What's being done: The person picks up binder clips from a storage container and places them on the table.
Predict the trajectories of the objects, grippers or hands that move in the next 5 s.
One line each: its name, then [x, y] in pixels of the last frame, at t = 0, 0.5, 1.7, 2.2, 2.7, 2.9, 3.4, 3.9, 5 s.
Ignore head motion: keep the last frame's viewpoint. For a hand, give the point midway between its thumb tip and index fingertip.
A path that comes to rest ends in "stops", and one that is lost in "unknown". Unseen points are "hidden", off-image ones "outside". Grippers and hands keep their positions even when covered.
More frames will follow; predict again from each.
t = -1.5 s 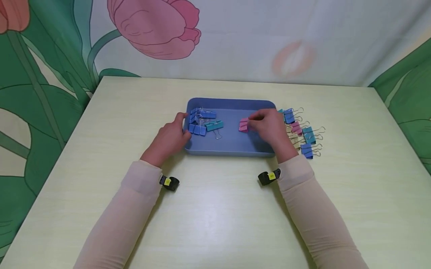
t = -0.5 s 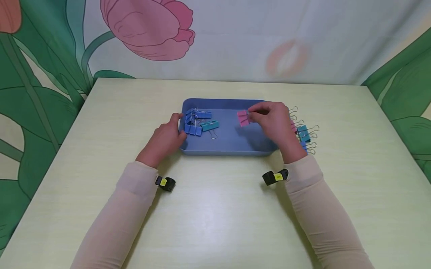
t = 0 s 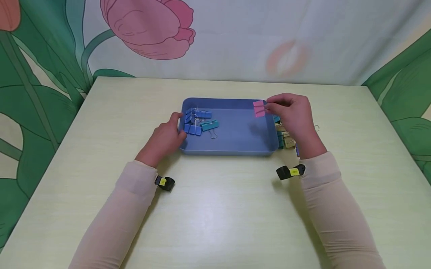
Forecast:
pink binder clip: [259, 109] [278, 102] [306, 105] [304, 112] [298, 117] stops
right hand: [257, 106] [274, 100] [300, 102] [298, 108] [292, 112] [290, 113] [290, 114] [292, 111] [273, 100]

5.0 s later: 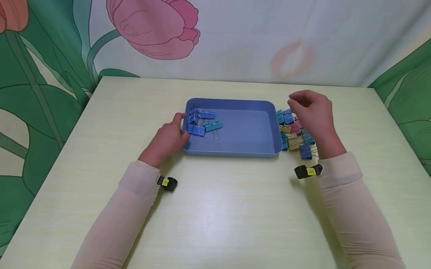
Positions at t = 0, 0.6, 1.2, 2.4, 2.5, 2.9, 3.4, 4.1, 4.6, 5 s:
teal binder clip: [213, 126] [213, 126] [213, 126] [213, 126] [213, 126] [213, 126] [213, 129] [219, 136] [220, 139] [238, 130]
right hand: [277, 102] [264, 104] [248, 107] [219, 118] [217, 119] [209, 125] [211, 129] [217, 132] [220, 133] [238, 125]

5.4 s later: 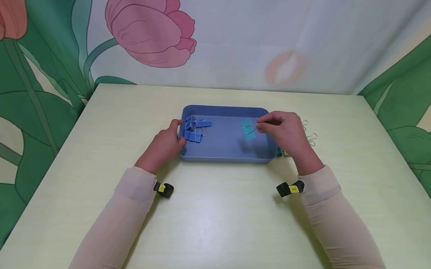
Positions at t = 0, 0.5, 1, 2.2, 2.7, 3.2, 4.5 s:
teal binder clip: [249, 130] [270, 120] [289, 117] [320, 125] [320, 132] [314, 141] [311, 142]
right hand: [248, 125] [268, 117] [286, 114] [314, 120] [313, 126] [307, 132] [304, 132]

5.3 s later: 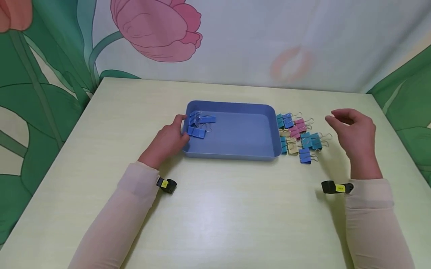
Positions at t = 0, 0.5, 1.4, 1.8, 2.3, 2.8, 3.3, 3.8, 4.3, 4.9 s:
right hand: [313, 116] [305, 111] [277, 107] [264, 109] [245, 111] [229, 115] [216, 120] [205, 123] [199, 123] [192, 121]

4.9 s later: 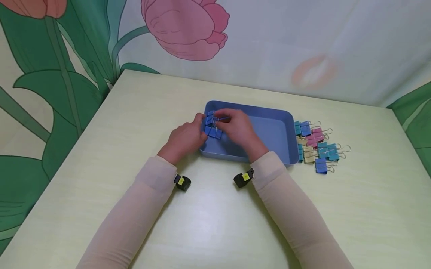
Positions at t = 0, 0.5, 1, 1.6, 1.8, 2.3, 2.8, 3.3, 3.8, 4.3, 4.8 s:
blue binder clip: [213, 132] [213, 138] [223, 135] [253, 132] [259, 130] [281, 132] [300, 141] [310, 151] [303, 166] [299, 169] [299, 167]
right hand: [210, 121] [209, 127] [222, 126] [252, 127] [259, 127] [283, 129] [300, 136] [309, 146] [300, 156] stops

